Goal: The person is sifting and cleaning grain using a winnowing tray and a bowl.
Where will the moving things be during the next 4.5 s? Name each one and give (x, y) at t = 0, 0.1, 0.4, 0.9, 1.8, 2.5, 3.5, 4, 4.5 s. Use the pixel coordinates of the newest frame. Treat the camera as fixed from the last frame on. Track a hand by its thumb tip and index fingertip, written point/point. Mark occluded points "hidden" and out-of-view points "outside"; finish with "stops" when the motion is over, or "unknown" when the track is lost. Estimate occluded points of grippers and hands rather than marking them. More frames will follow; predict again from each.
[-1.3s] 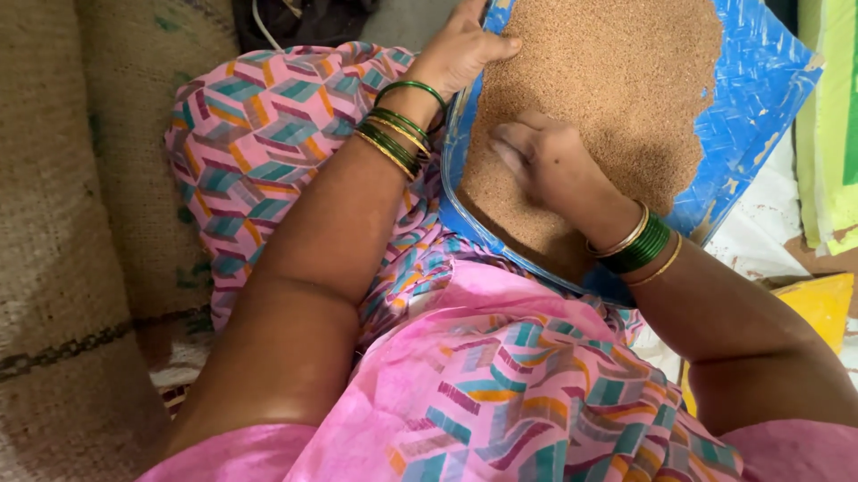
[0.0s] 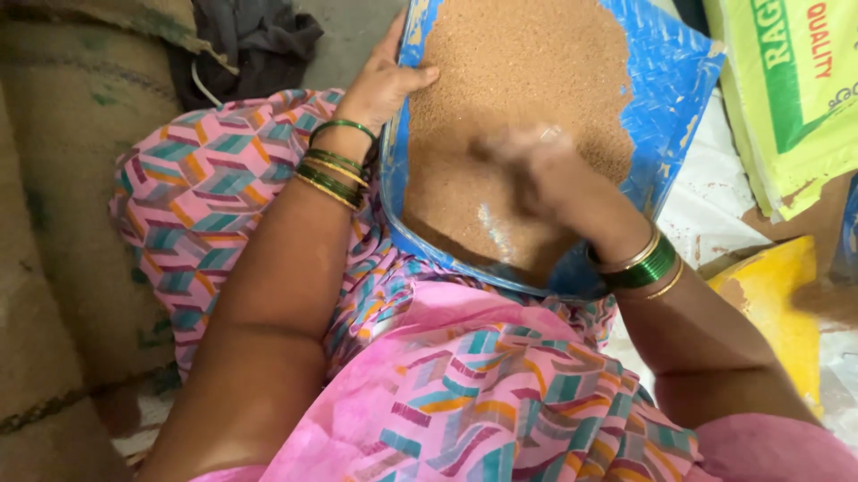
left hand: (436, 74)/(425, 5) (436, 77)/(422, 3) (439, 77)/(426, 8) (442, 76)/(429, 5) (434, 76)/(430, 13) (435, 72)/(430, 69) unknown
right hand: (534, 176)/(497, 151) (570, 143)/(535, 118) (594, 214)/(597, 218) (490, 134)/(488, 125) (533, 134)/(536, 128) (544, 211)/(513, 166) unknown

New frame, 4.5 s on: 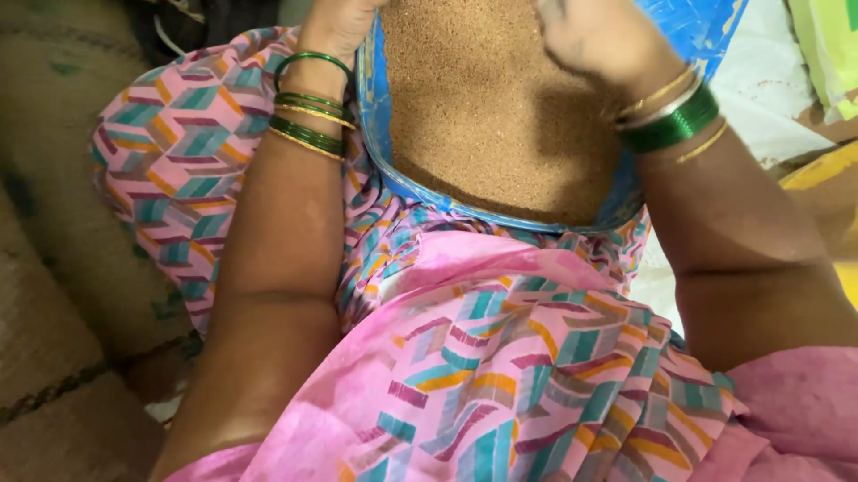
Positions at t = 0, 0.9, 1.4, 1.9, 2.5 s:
blue winnowing tray with grain: (534, 64) (537, 50) (538, 43) (562, 33) outside
right hand: (539, 24)/(531, 19) (507, 137)/(503, 125) outside (704, 77)/(665, 80) outside

